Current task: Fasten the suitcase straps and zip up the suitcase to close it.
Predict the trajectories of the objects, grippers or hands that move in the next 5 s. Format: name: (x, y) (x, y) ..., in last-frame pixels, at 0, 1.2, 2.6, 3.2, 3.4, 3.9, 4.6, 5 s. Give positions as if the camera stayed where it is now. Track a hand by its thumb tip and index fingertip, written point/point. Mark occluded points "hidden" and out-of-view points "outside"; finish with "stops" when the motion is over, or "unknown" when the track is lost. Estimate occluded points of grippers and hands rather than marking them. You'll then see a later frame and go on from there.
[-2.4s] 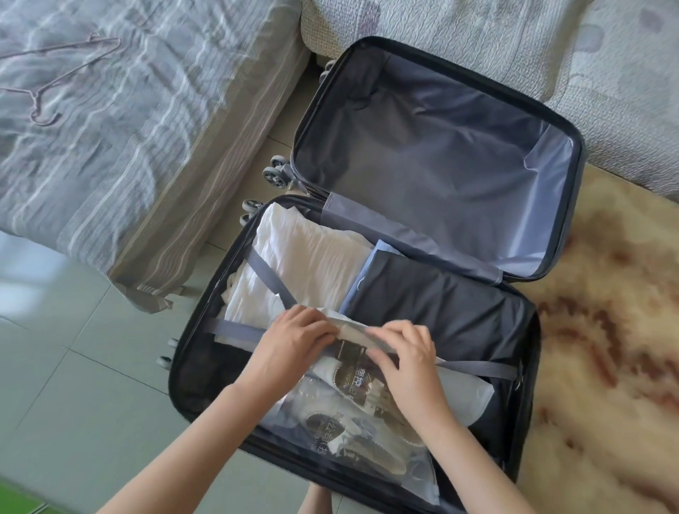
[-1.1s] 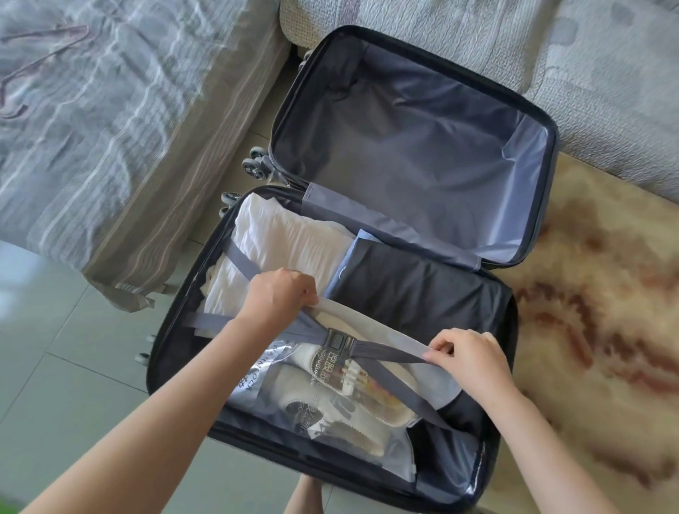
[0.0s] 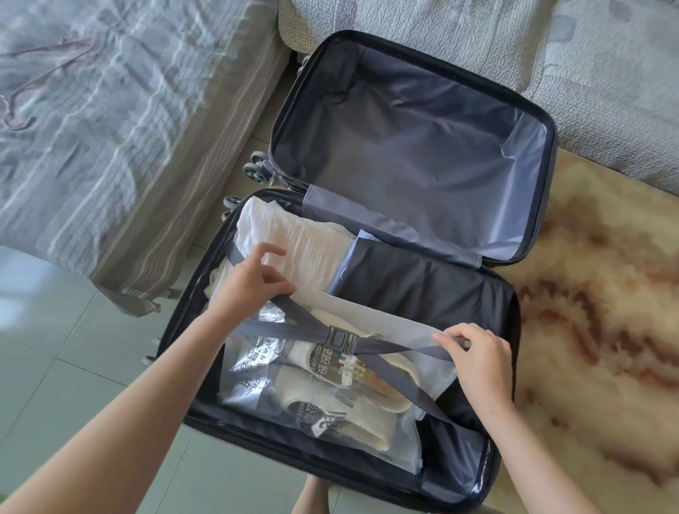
black hard-shell suitcase: (361, 270) (361, 270) (392, 196) (401, 195) (404, 177) (426, 159) (384, 260) (375, 309)
left hand: (295, 288)/(284, 257) (365, 201)/(378, 184) (416, 85)/(419, 53) (422, 46)/(424, 34) (426, 22)/(428, 13) outside (328, 230)/(395, 106) (335, 286)/(402, 126)
right hand: (435, 336)/(442, 344) (490, 241)/(488, 228) (468, 102)/(496, 69) (494, 65)/(497, 63) (506, 40)/(509, 36) outside (579, 118)/(565, 83) (524, 339)/(521, 229)

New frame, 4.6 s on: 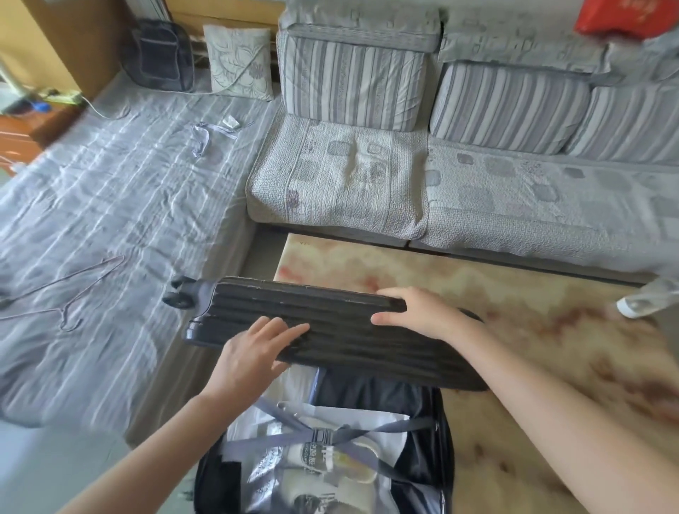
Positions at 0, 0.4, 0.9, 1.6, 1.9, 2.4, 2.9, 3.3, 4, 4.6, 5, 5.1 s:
black hard-shell suitcase: (331, 376) (330, 411) (326, 424) (327, 429) (329, 435) (330, 446) (329, 450) (328, 449) (326, 437) (321, 419) (317, 415) (318, 413)
left hand: (289, 378)/(305, 327) (295, 403)/(314, 323) outside/(302, 445) outside/(298, 483) outside/(300, 494) outside/(303, 508) (318, 500)/(320, 452) (326, 434)/(323, 415) (368, 352)/(366, 345) (374, 346)/(369, 362) stops
right hand: (368, 318)/(375, 290) (365, 408)/(367, 359) outside/(345, 439) outside/(345, 485) outside/(346, 505) outside (365, 505)/(373, 444) (367, 465)/(379, 422) (407, 347)/(401, 347) (370, 352)/(392, 354) (370, 355)/(385, 355) (376, 353)/(385, 351)

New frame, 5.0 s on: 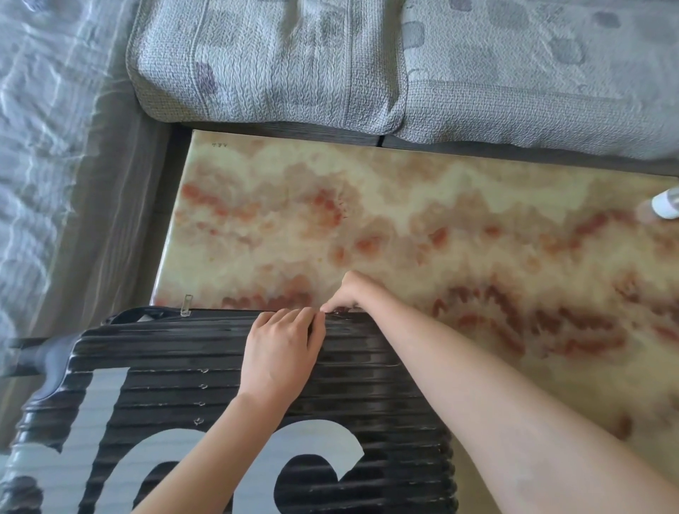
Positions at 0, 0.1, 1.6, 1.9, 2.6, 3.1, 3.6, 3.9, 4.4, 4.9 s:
black hard-shell suitcase: (228, 424) (228, 423) (262, 423) (292, 423) (334, 437) (328, 455) (319, 470) (308, 486) (318, 490) (306, 492)
left hand: (312, 310)/(306, 333) (312, 307)/(305, 334) (391, 342)/(362, 303) (467, 374)/(439, 316) (466, 366)/(429, 319) outside/(451, 483) outside/(462, 486) outside/(463, 487) outside/(464, 494) outside
right hand: (318, 312)/(341, 309) (327, 307)/(340, 305) (417, 324)/(428, 321) (416, 322)/(431, 325) (434, 426)/(454, 435) (440, 427)/(462, 447) (443, 500)/(456, 513) outside outside outside

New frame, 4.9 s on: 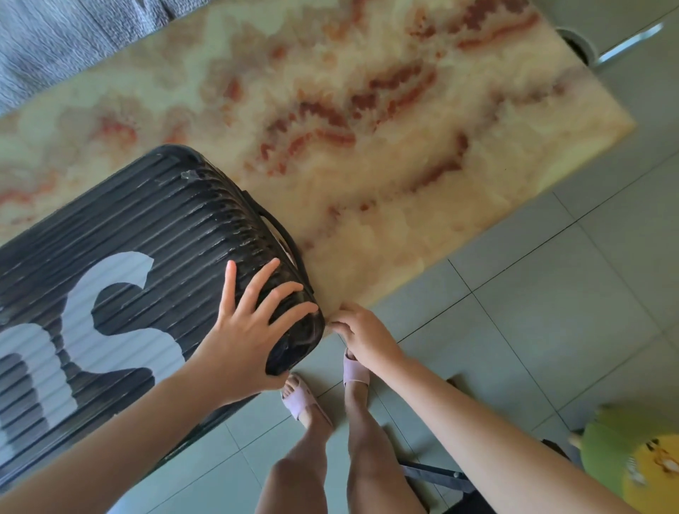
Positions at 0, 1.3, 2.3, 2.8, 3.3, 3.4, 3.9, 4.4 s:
black hard-shell suitcase: (138, 318) (80, 346) (87, 352) (61, 376) (84, 363) (75, 371) (47, 409) (9, 435)
left hand: (290, 382)/(311, 309) (236, 408)/(220, 320) (161, 444)/(126, 380) (158, 434)/(135, 373) outside outside (91, 509)/(93, 500) outside
right hand: (334, 324)/(321, 324) (265, 407)/(265, 398) (177, 477)/(171, 472) unknown

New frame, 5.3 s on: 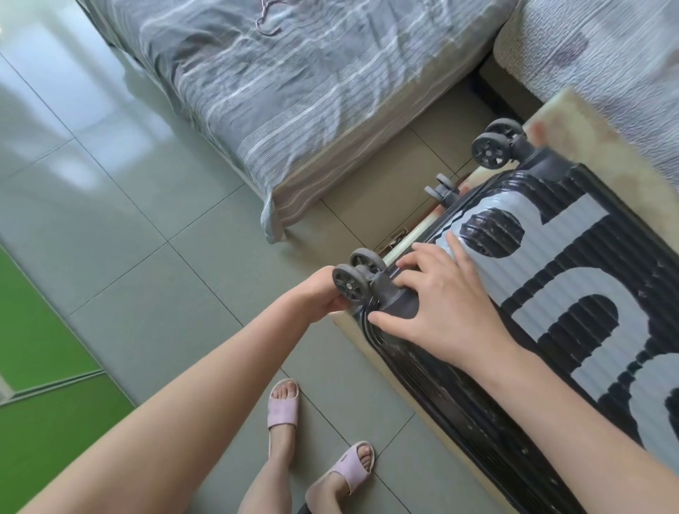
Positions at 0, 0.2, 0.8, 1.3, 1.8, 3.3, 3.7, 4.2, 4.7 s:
black hard-shell suitcase: (541, 323) (543, 317) (545, 307) (548, 291) (540, 292) (530, 271) (535, 266) (532, 268) (530, 262)
left hand: (356, 288)/(362, 286) (356, 273)/(362, 281) (400, 234)/(396, 246) (418, 224)/(414, 235) (421, 222)/(415, 232) (459, 175)/(456, 190) (489, 174)/(483, 184) (472, 178)/(475, 182) (484, 176)/(491, 181)
right hand: (364, 316)/(388, 289) (373, 314)/(395, 290) (381, 316)/(399, 292) (384, 313)/(403, 293) (478, 233)/(467, 197) (521, 153)/(525, 145) (531, 148)/(537, 141) (529, 156)/(536, 143) (534, 150)/(533, 144)

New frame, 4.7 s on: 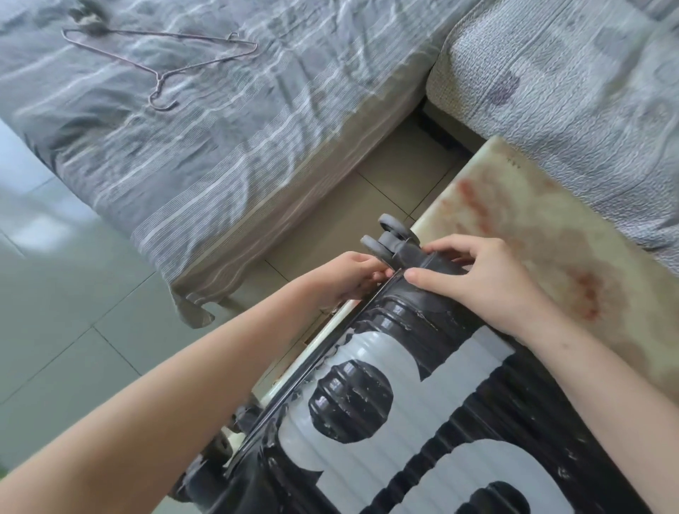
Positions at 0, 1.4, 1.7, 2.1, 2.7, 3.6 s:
black hard-shell suitcase: (424, 408) (453, 357) (464, 340) (462, 344) (478, 352) (481, 379)
left hand: (385, 270)/(381, 288) (415, 186)/(401, 224) (447, 255)/(448, 229) (446, 280)/(450, 262) (449, 279)/(461, 267) (452, 279)/(455, 267)
right hand: (402, 275)/(414, 253) (398, 258)/(395, 267) (398, 257)/(399, 262) (399, 259)/(407, 262) (440, 256)/(454, 257) (473, 294)/(479, 297)

